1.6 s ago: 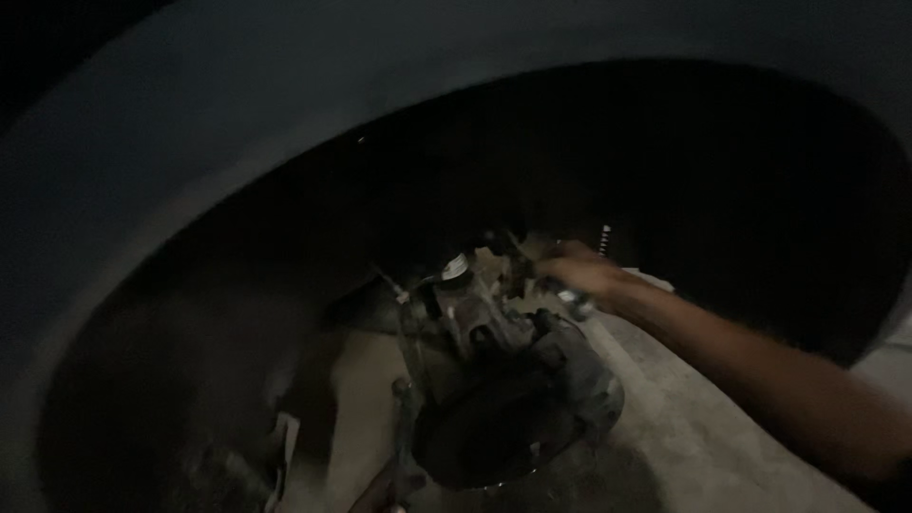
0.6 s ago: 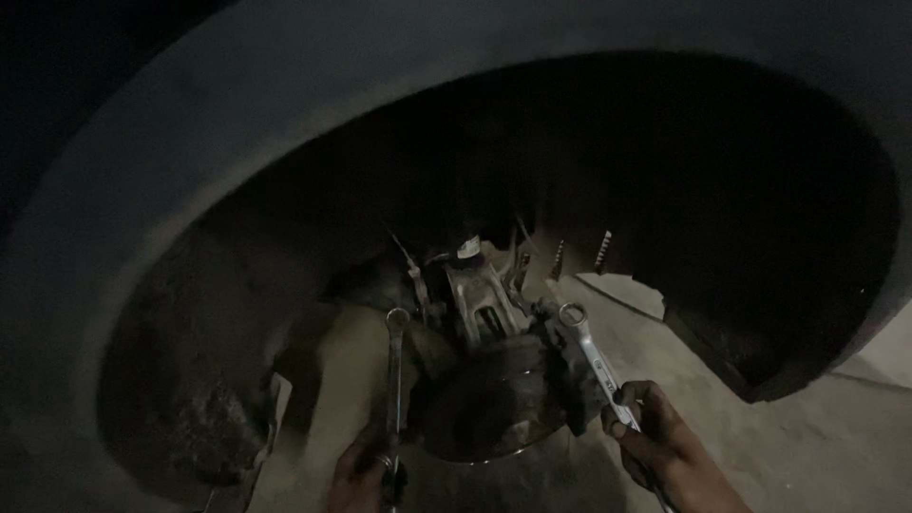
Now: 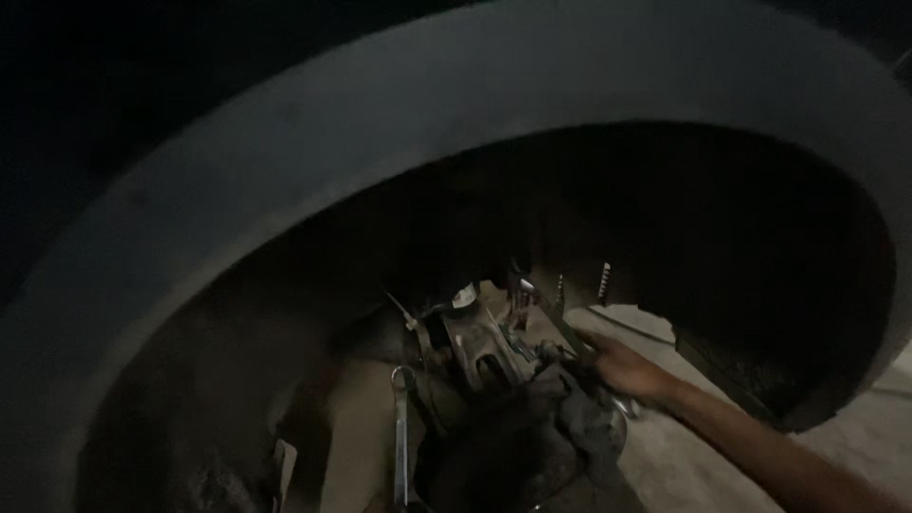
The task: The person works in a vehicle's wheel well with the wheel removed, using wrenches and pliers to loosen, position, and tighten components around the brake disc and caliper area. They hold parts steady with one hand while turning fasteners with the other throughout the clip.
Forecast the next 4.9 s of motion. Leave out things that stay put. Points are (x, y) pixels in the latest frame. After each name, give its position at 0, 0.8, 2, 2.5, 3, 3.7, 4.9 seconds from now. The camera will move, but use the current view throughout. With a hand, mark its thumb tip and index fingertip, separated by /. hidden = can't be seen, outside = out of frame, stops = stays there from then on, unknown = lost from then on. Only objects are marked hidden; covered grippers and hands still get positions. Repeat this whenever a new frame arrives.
long silver combination wrench: (400, 449) (379, 446) (448, 388) (457, 385) (447, 382) (433, 393) (451, 359)
silver combination wrench: (574, 345) (544, 313) (572, 314) (578, 313) (561, 321) (565, 318) (555, 323)
left hand: (405, 484)/(396, 469) (419, 468)/(407, 457) (448, 408)/(447, 389) (456, 396)/(456, 370) (452, 378)/(453, 374) (431, 376)/(447, 383) (468, 337)/(456, 354)
right hand: (575, 358)/(575, 335) (537, 319)/(529, 324) (571, 321)/(576, 309) (573, 322)/(578, 309) (547, 332)/(559, 306) (563, 328)/(559, 308) (552, 334)/(552, 310)

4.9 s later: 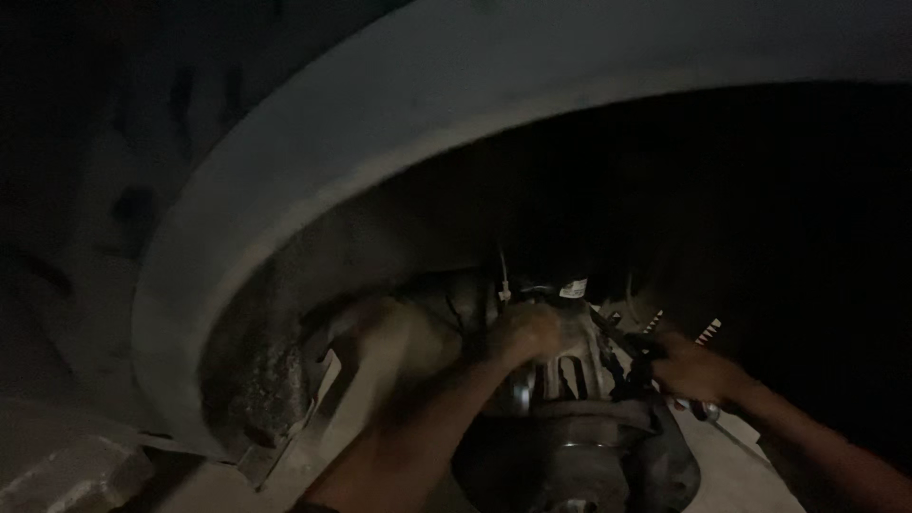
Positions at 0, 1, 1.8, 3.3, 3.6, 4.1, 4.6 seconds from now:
long silver combination wrench: (524, 349) (524, 371) (494, 346) (540, 346) (545, 381) (534, 335) (471, 383)
silver combination wrench: (651, 359) (650, 361) (655, 356) (673, 355) (673, 358) (676, 358) (667, 359)
left hand: (551, 335)/(531, 346) (538, 393)/(522, 371) (505, 340)/(501, 350) (559, 329)/(551, 334) (564, 373)/(558, 379) (552, 324)/(537, 331) (465, 393)/(466, 397)
right hand: (646, 368)/(649, 345) (648, 366)/(646, 349) (656, 363)/(645, 346) (678, 359)/(680, 352) (679, 361)/(680, 366) (678, 360)/(687, 344) (659, 360)/(651, 351)

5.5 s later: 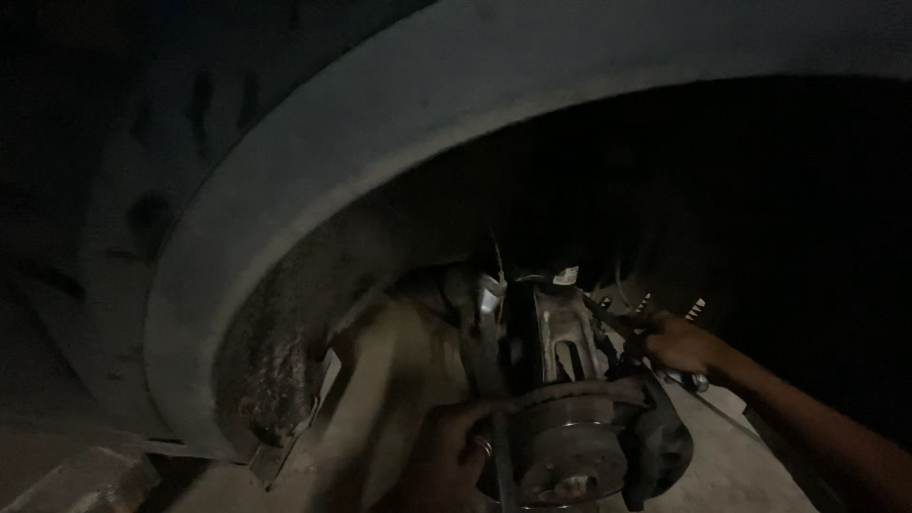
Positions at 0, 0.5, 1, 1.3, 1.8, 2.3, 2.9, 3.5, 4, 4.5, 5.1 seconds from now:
long silver combination wrench: (496, 399) (489, 395) (492, 398) (497, 378) (503, 352) (493, 331) (532, 363) (517, 358) (482, 412) (449, 470) (434, 455)
silver combination wrench: (644, 339) (644, 339) (644, 339) (655, 341) (660, 335) (658, 331) (656, 336) (645, 337) (634, 338) (669, 353) (677, 367)
left hand: (487, 429)/(502, 409) (482, 421)/(494, 396) (481, 421)/(481, 391) (499, 397)/(500, 368) (515, 352)/(513, 347) (510, 343)/(503, 348) (555, 364)/(550, 374) (533, 346)/(524, 350) (476, 416)/(484, 414) (449, 467)/(449, 481) (422, 466)/(445, 450)
right hand: (636, 344)/(634, 332) (635, 342)/(640, 334) (638, 344)/(646, 335) (647, 340)/(659, 328) (655, 338)/(654, 347) (656, 333)/(652, 344) (657, 338)/(655, 350) (643, 341)/(654, 321) (626, 341)/(629, 358) (671, 344)/(654, 341) (674, 360)/(663, 343)

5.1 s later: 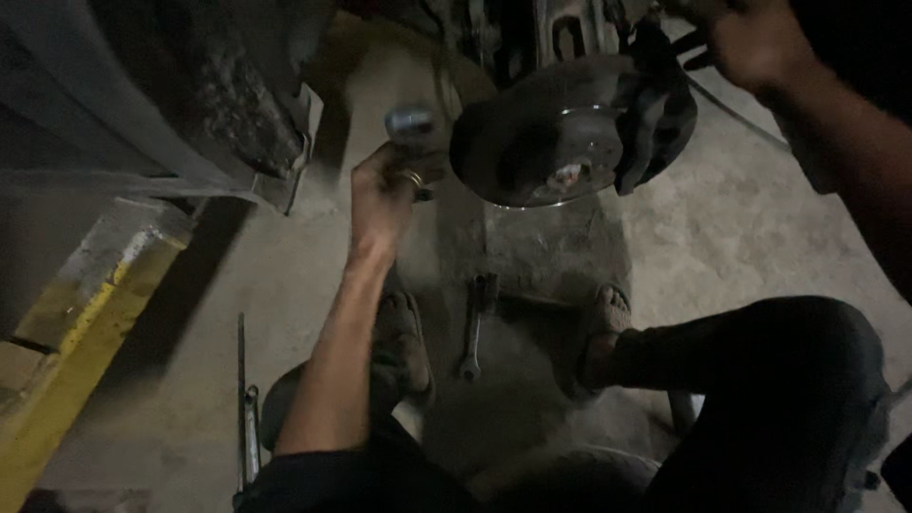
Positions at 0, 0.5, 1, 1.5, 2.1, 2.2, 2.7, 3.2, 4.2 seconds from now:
long silver combination wrench: (413, 157) (413, 157) (455, 176) (458, 143) (515, 69) (510, 67) (524, 46) (522, 45) (501, 51)
silver combination wrench: (691, 14) outside (652, 2) outside outside outside outside outside outside
left hand: (404, 168)/(424, 150) (412, 180)/(416, 173) (457, 172)/(462, 189) (410, 28)/(394, 30) (529, 71)/(508, 38) (527, 64)/(509, 34) (538, 33)/(528, 13) (543, 28)/(540, 27) (531, 21)/(516, 17)
right hand: (688, 1)/outside (687, 8)/outside (669, 7)/(668, 1) outside outside (697, 0)/outside outside (692, 1)/outside (669, 5)/(657, 7)

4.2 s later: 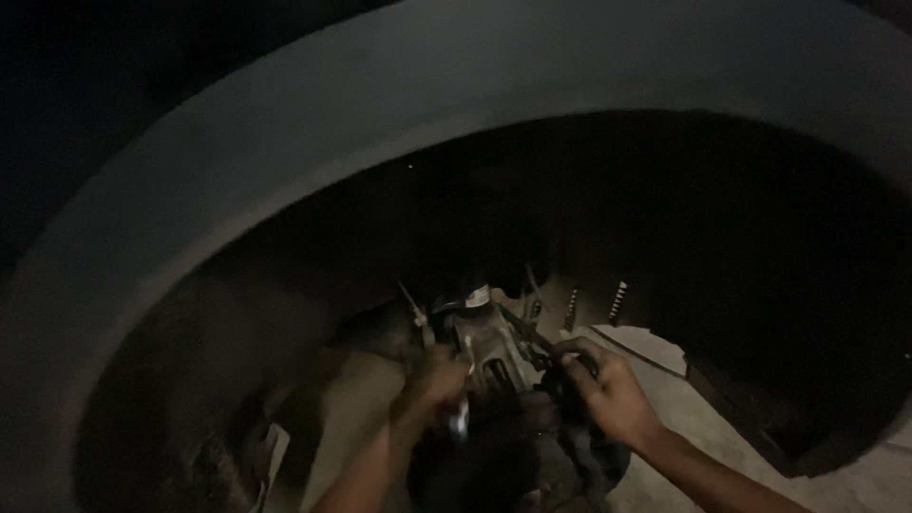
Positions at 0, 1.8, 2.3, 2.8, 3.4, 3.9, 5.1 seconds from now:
long silver combination wrench: (453, 378) outside hidden hidden hidden hidden hidden
dark-headed steel wrench: outside outside outside (439, 454) (451, 380) (435, 360) (442, 336)
left hand: (472, 359)/(460, 354) outside (418, 497)/(409, 503) (427, 446)/(418, 459) (452, 373)/(455, 390) (428, 373)/(423, 378) (455, 342)/(450, 339)
right hand: (565, 359)/(559, 356) (594, 362)/(592, 360) (564, 359)/(562, 361) (554, 355)/(550, 351) (562, 358)/(558, 354) stops

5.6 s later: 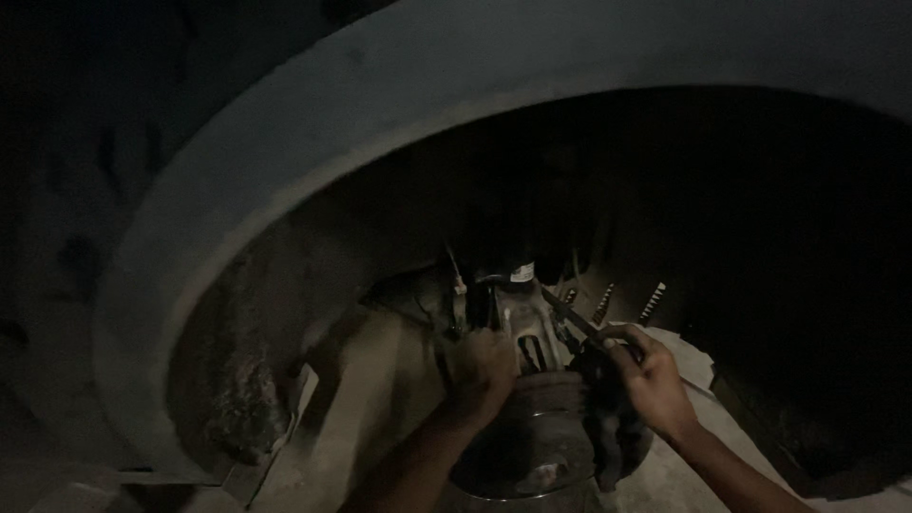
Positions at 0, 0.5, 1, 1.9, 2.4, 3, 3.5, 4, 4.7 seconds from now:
silver combination wrench: (590, 332) (590, 330) (585, 331) (569, 331) (567, 334) (592, 299) (581, 286) (593, 291) (550, 255)
dark-headed steel wrench: (492, 335) (490, 341) (488, 348) (475, 347) (477, 346) (473, 350) stops
left hand: (498, 354)/(494, 360) (508, 360)/(499, 353) (529, 395)/(491, 321) (507, 419)/(482, 383) (506, 417)/(485, 391) (499, 417)/(474, 411) (497, 418)/(470, 417) (500, 421)/(478, 417) (498, 424)/(476, 409)
right hand: (607, 343)/(601, 336) (610, 341)/(603, 337) (608, 358)/(601, 344) (584, 362)/(582, 355) (575, 368)/(578, 354) (604, 318)/(600, 312) (602, 305)/(598, 311) (589, 281)/(592, 265) (552, 235)/(575, 223)

